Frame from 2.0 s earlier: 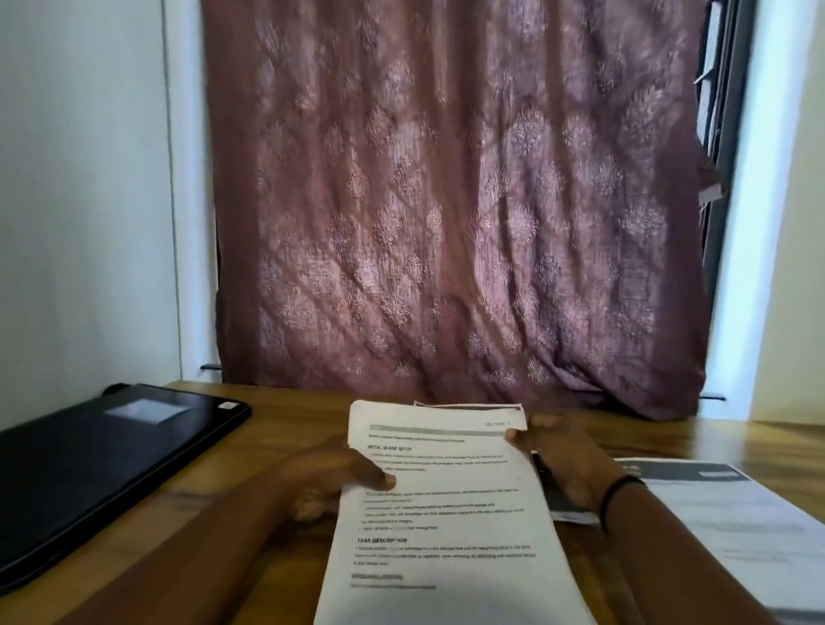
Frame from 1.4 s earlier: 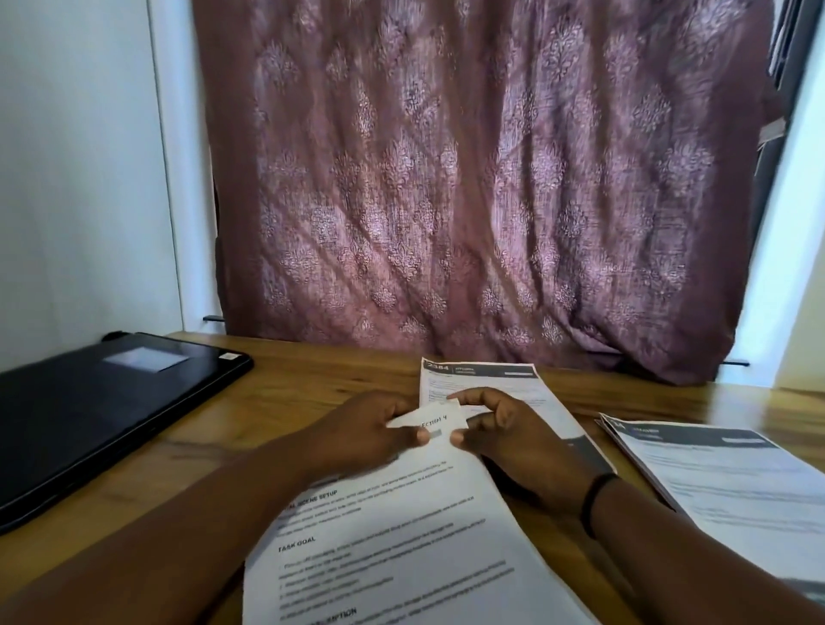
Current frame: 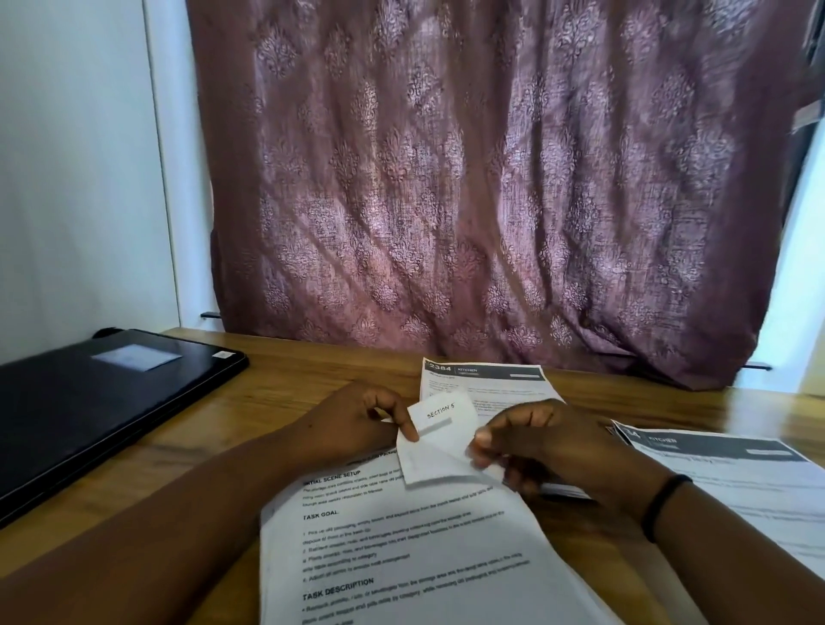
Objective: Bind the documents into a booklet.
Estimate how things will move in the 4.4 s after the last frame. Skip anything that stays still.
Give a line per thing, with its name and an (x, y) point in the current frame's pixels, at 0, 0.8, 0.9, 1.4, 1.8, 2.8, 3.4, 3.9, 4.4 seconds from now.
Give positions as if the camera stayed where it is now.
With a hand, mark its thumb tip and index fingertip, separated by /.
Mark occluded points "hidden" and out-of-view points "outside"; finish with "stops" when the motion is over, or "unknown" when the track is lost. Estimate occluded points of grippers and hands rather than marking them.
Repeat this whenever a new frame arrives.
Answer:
left hand: (401, 435)/(418, 441) (418, 440)/(419, 419) (415, 442)/(416, 409) (407, 445)/(420, 437) (409, 448)/(419, 438) (403, 444)/(420, 436) (409, 442)/(418, 430) (396, 425)/(404, 422) (397, 427)/(408, 427)
right hand: (474, 439)/(470, 453) (476, 412)/(495, 420) (464, 432)/(483, 434) (468, 424)/(485, 417) (476, 422)/(507, 454) (456, 437)/(481, 439) (465, 434)/(491, 429) (453, 438)/(471, 450) (478, 430)/(487, 438)

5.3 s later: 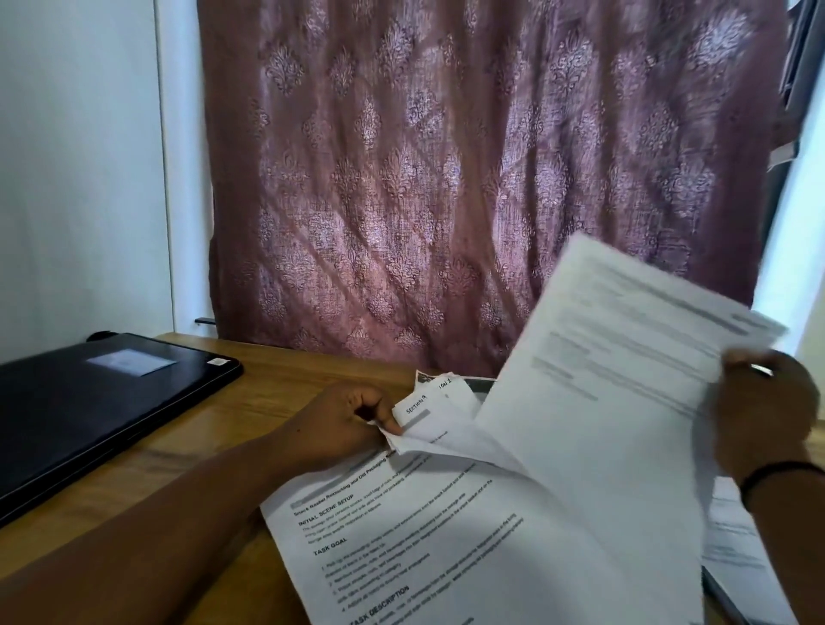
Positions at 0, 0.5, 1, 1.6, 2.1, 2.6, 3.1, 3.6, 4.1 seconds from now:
stack of printed pages: hidden hidden hidden (417, 544) (408, 538) (414, 534) (405, 537) (380, 556) (382, 548)
printed sheet: hidden hidden hidden (581, 462) (586, 509) (598, 559) hidden hidden hidden

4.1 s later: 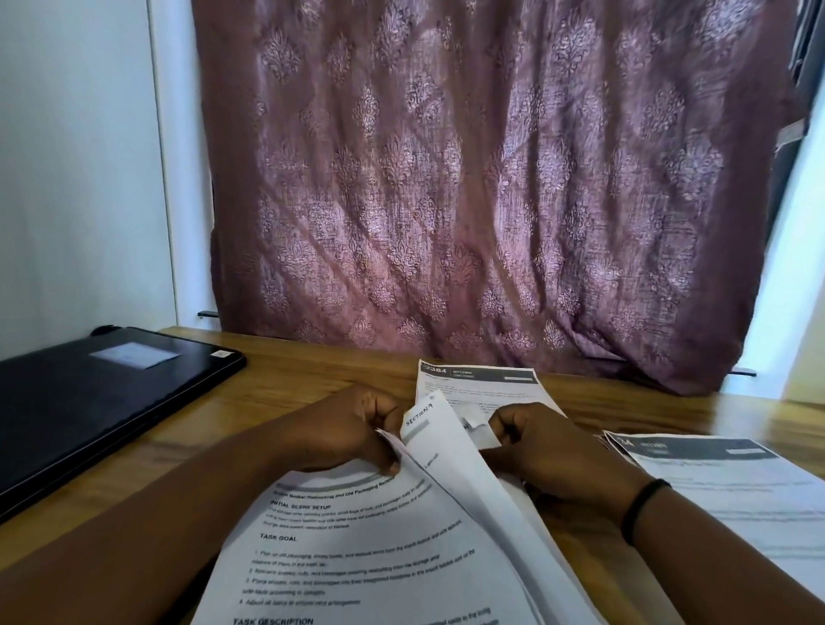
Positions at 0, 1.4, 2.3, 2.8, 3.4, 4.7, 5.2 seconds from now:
stack of printed pages: (387, 535) (391, 533) (391, 544) (384, 559) (401, 554) (397, 548) (383, 554)
printed sheet about bread: hidden (656, 471) (411, 537) (370, 573) stops
printed sheet about bell peppers: hidden hidden hidden hidden hidden (674, 398) (614, 430)
left hand: (391, 475)/(390, 453) (396, 450)/(404, 431) (408, 425)/(396, 440) (373, 455)/(400, 452) (387, 491)/(415, 455) stops
right hand: (462, 453)/(502, 450) (585, 323)/(595, 340) (457, 407)/(463, 421) (410, 486)/(401, 494) (470, 455)/(490, 452) (789, 342)/(774, 336) (708, 311)/(706, 308)

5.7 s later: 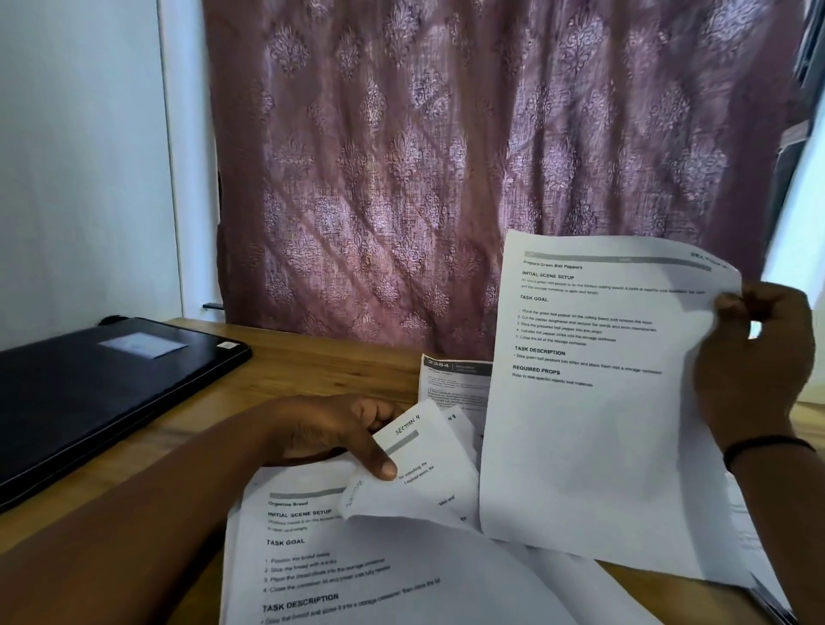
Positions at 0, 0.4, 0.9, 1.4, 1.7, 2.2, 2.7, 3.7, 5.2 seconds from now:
stack of printed pages: (393, 541) (373, 551) (381, 540) (384, 525) (385, 528) (388, 525) (382, 530) (394, 527) (394, 525)
printed sheet about bread: (380, 557) (379, 557) (381, 540) (384, 525) (385, 528) (381, 525) (362, 534) stops
printed sheet about bell peppers: (608, 399) (553, 444) (529, 470) (545, 495) (566, 496) (529, 513) hidden hidden hidden
left hand: (388, 479)/(418, 443) (399, 470)/(428, 438) (404, 451)/(419, 419) (397, 425)/(417, 419) (409, 398)/(419, 426) (390, 474)/(410, 440) (381, 475)/(416, 448) (374, 459)/(383, 443) (376, 450)/(383, 438)
right hand: (729, 297)/(720, 290) (591, 330)/(593, 331) (539, 404)/(530, 401) (530, 426)/(537, 425) (537, 432)/(545, 425) (482, 442)/(488, 440) (443, 443)/(430, 475) (488, 444)/(492, 431) (797, 317)/(790, 326)

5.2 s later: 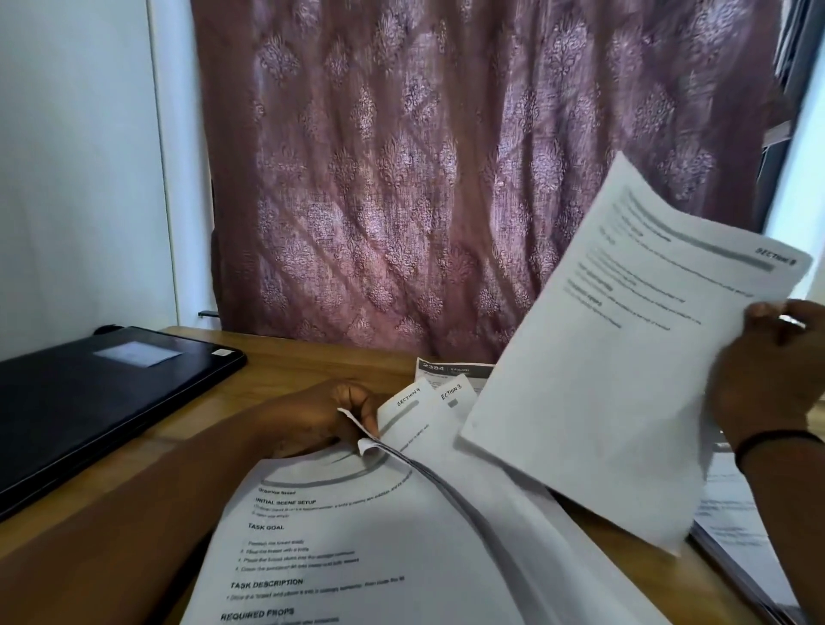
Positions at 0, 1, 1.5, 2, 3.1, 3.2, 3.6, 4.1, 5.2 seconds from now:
stack of printed pages: (387, 528) (365, 530) (367, 529) (362, 529) (371, 529) (371, 530) (370, 533) (369, 536) (371, 549)
printed sheet about bread: (355, 541) (352, 530) (348, 529) (343, 529) (349, 536) (349, 537) (348, 538) (350, 541) (351, 560)
printed sheet: (632, 354) (558, 497) (527, 507) (515, 527) (654, 370) (662, 360) (621, 389) (611, 389) (588, 360)
left hand: (368, 454)/(375, 442) (375, 454)/(405, 434) (375, 452)/(399, 432) (378, 452)/(404, 430) (402, 417)/(396, 430) (393, 387)/(402, 416) (399, 397)/(404, 425) (374, 440)/(395, 443) (362, 481)/(400, 458)
right hand: (781, 314)/(776, 323) (524, 440)/(511, 421) (480, 439)/(471, 431) (446, 456)/(450, 487) unknown

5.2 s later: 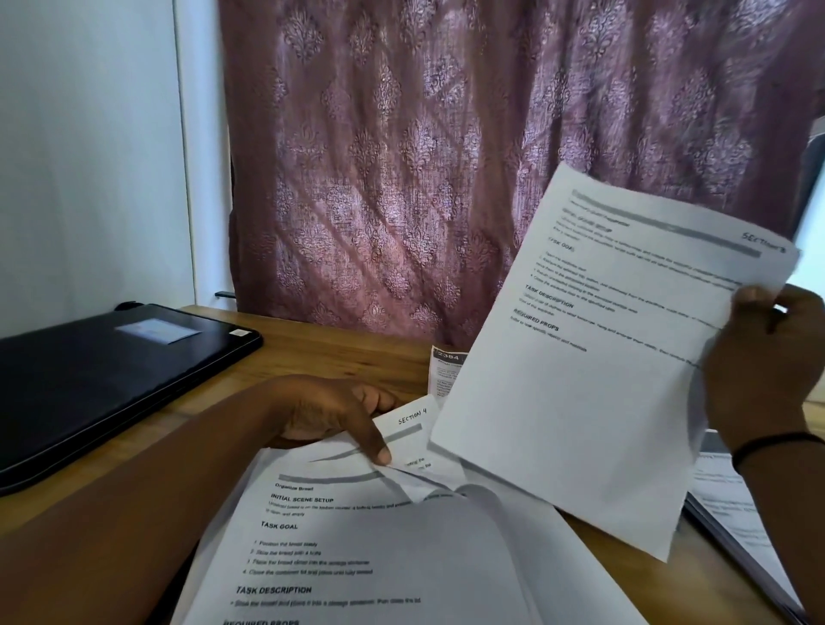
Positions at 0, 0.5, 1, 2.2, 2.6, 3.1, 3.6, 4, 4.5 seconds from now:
stack of printed pages: (387, 531) (374, 536) (384, 538) (385, 539) (369, 540) (361, 526) (375, 527) (377, 531) (353, 536)
printed sheet about bread: (367, 541) (368, 542) (368, 545) (368, 546) (367, 548) (355, 526) (356, 527) (354, 532) (347, 537)
printed sheet: (612, 354) (574, 395) (591, 344) (569, 369) (564, 422) (530, 475) (524, 528) (515, 536) hidden
left hand: (380, 464)/(417, 444) (393, 449)/(417, 440) (385, 465)/(423, 439) (389, 462)/(419, 438) (398, 456)/(415, 438) (410, 393)/(422, 405) (398, 343)/(407, 407) (395, 343)/(402, 409) (352, 322)/(361, 377)
right hand: (760, 286)/(746, 303) (669, 301)/(658, 297) (733, 284)/(723, 300) (705, 288)/(688, 286) (652, 303)/(645, 307) (527, 395)/(508, 382) (473, 439)/(471, 440) (445, 429)/(481, 411) (416, 522)/(396, 477)

